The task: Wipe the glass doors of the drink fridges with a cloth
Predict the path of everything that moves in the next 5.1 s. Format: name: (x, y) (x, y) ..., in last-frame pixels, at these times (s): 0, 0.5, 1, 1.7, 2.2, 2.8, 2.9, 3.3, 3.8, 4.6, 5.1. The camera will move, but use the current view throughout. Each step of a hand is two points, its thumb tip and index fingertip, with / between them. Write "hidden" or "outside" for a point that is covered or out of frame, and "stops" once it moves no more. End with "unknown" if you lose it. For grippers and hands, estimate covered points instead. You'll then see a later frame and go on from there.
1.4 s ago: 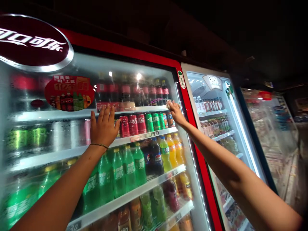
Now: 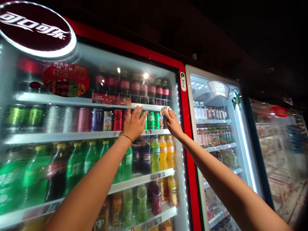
small white cloth: (165, 112) (174, 109) (174, 115) (168, 110) (176, 117) (157, 124) (167, 112) (160, 116) (157, 110) (133, 127) (140, 118)
left hand: (142, 120)/(144, 111) (148, 123)/(150, 113) (147, 123)/(149, 113) (147, 123)/(149, 114) (146, 122)/(149, 114) (141, 121)/(143, 114) (139, 122)/(142, 115) (121, 128)/(129, 120) (114, 127)/(120, 118) (112, 125)/(116, 118) (111, 126)/(116, 118)
right hand: (167, 121)/(163, 111) (172, 121)/(169, 111) (170, 123)/(169, 113) (168, 121)/(165, 111) (173, 125)/(171, 115) (162, 126)/(157, 119) (166, 121)/(162, 111) (161, 123)/(155, 115) (156, 120)/(150, 112) (141, 132)/(130, 125) (145, 125)/(135, 115)

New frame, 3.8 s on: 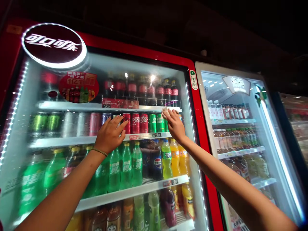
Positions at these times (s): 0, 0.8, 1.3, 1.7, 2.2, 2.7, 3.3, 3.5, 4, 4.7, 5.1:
small white cloth: (166, 112) (142, 130) (149, 120) (133, 132) (127, 122) (117, 111) (72, 115) (74, 126) (60, 115) (20, 139) (25, 104)
left hand: (123, 130)/(129, 121) (121, 128)/(125, 121) (120, 129)/(125, 122) (90, 131)/(97, 124) (58, 133)/(67, 123) (47, 138)/(55, 127) (29, 143)/(38, 130) (25, 144)/(36, 133) outside/(14, 136) (0, 142)/(7, 127) (10, 136)/(17, 122)
right hand: (166, 123)/(159, 115) (150, 135)/(139, 128) (154, 128)/(144, 118) (142, 133)/(129, 125) (132, 128)/(122, 119) (118, 124)/(107, 113) (86, 127)/(68, 113) (83, 131)/(63, 121) (70, 125)/(46, 114) (44, 140)/(9, 134) (46, 114)/(22, 104)

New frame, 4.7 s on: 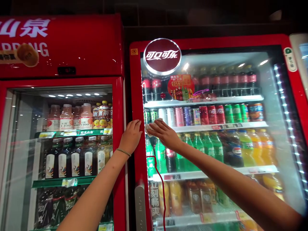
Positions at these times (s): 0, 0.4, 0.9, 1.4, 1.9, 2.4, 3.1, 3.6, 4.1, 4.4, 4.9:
small white cloth: (149, 129) (145, 105) (145, 102) (159, 128) (154, 140) (156, 131) (152, 159) (153, 151) (170, 162) (164, 158) (165, 155)
left hand: (141, 131)/(142, 121) (144, 127)/(146, 118) (144, 125)/(146, 117) (145, 141)/(148, 135) (145, 151)/(145, 141) (144, 153)/(145, 142) (142, 154)/(144, 144) (141, 155)/(145, 145) (148, 156)/(153, 148) (152, 159)/(158, 151) (152, 161)/(159, 152)
right hand: (159, 130)/(147, 126) (156, 111)/(144, 105) (156, 106)/(145, 100) (167, 131)/(158, 122) (163, 147)/(155, 141) (161, 141)/(155, 135) (156, 163)/(150, 160) (158, 156)/(151, 152) (175, 164)/(168, 161) (170, 163)/(166, 158) (171, 156)/(170, 152)

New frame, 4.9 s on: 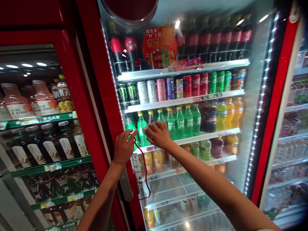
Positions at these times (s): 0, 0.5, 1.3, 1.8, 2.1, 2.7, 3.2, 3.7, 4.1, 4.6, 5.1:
small white cloth: (146, 131) (149, 136) (178, 104) (183, 107) (201, 106) (202, 104) (213, 103) (262, 93) (214, 113) (252, 76) (191, 79)
left hand: (132, 138)/(137, 129) (135, 139)/(142, 130) (162, 124)/(164, 114) (174, 119)/(175, 107) (179, 118)/(184, 106) (191, 114)/(197, 101) (191, 114)/(195, 101) (191, 113)/(195, 101) (190, 114)/(191, 102) (191, 113)/(196, 102) (170, 113)/(172, 101)
right hand: (151, 131)/(150, 127) (152, 135)/(152, 132) (179, 110)/(179, 108) (186, 111)/(186, 109) (199, 111)/(198, 109) (207, 108)/(204, 103) (220, 111)/(217, 100) (255, 100)/(256, 90) (216, 121)/(212, 113) (246, 84)/(245, 76) (186, 89)/(185, 76)

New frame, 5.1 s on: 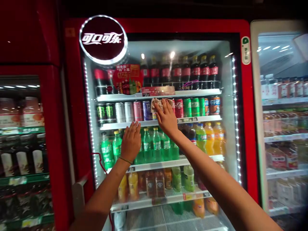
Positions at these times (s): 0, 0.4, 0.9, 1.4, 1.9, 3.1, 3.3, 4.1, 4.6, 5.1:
small white cloth: (160, 105) (97, 118) (130, 115) (206, 109) (233, 95) (92, 106) (94, 118) (183, 110) (235, 109) (194, 102)
left hand: (139, 135)/(141, 124) (88, 136)/(87, 122) (117, 129)/(120, 117) (192, 122)/(196, 111) (206, 113)/(209, 101) (83, 121)/(84, 108) (87, 125)/(88, 113) (169, 120)/(170, 108) (195, 119)/(198, 106) (171, 118)/(172, 105)
right hand: (156, 113)/(154, 102) (98, 127)/(92, 118) (133, 123)/(125, 114) (205, 118)/(202, 108) (227, 104)/(228, 94) (94, 117)/(87, 107) (97, 128)/(89, 120) (185, 119)/(180, 111) (231, 117)/(230, 107) (190, 111)/(191, 99)

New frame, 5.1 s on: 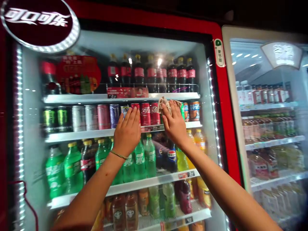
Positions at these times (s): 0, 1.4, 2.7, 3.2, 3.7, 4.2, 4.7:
small white cloth: (167, 105) (118, 129) (130, 129) (42, 136) (24, 101) (37, 107) (58, 96)
left hand: (139, 125)/(141, 110) (92, 135)/(94, 118) (104, 149)/(107, 132) (13, 166)/(18, 144) (8, 158)/(9, 135) (3, 156)/(0, 131) (21, 149)/(20, 126)
right hand: (164, 116)/(163, 102) (121, 141)/(112, 129) (128, 143)/(124, 128) (44, 152)/(32, 136) (35, 115)/(14, 101) (48, 121)/(28, 111) (71, 115)/(50, 103)

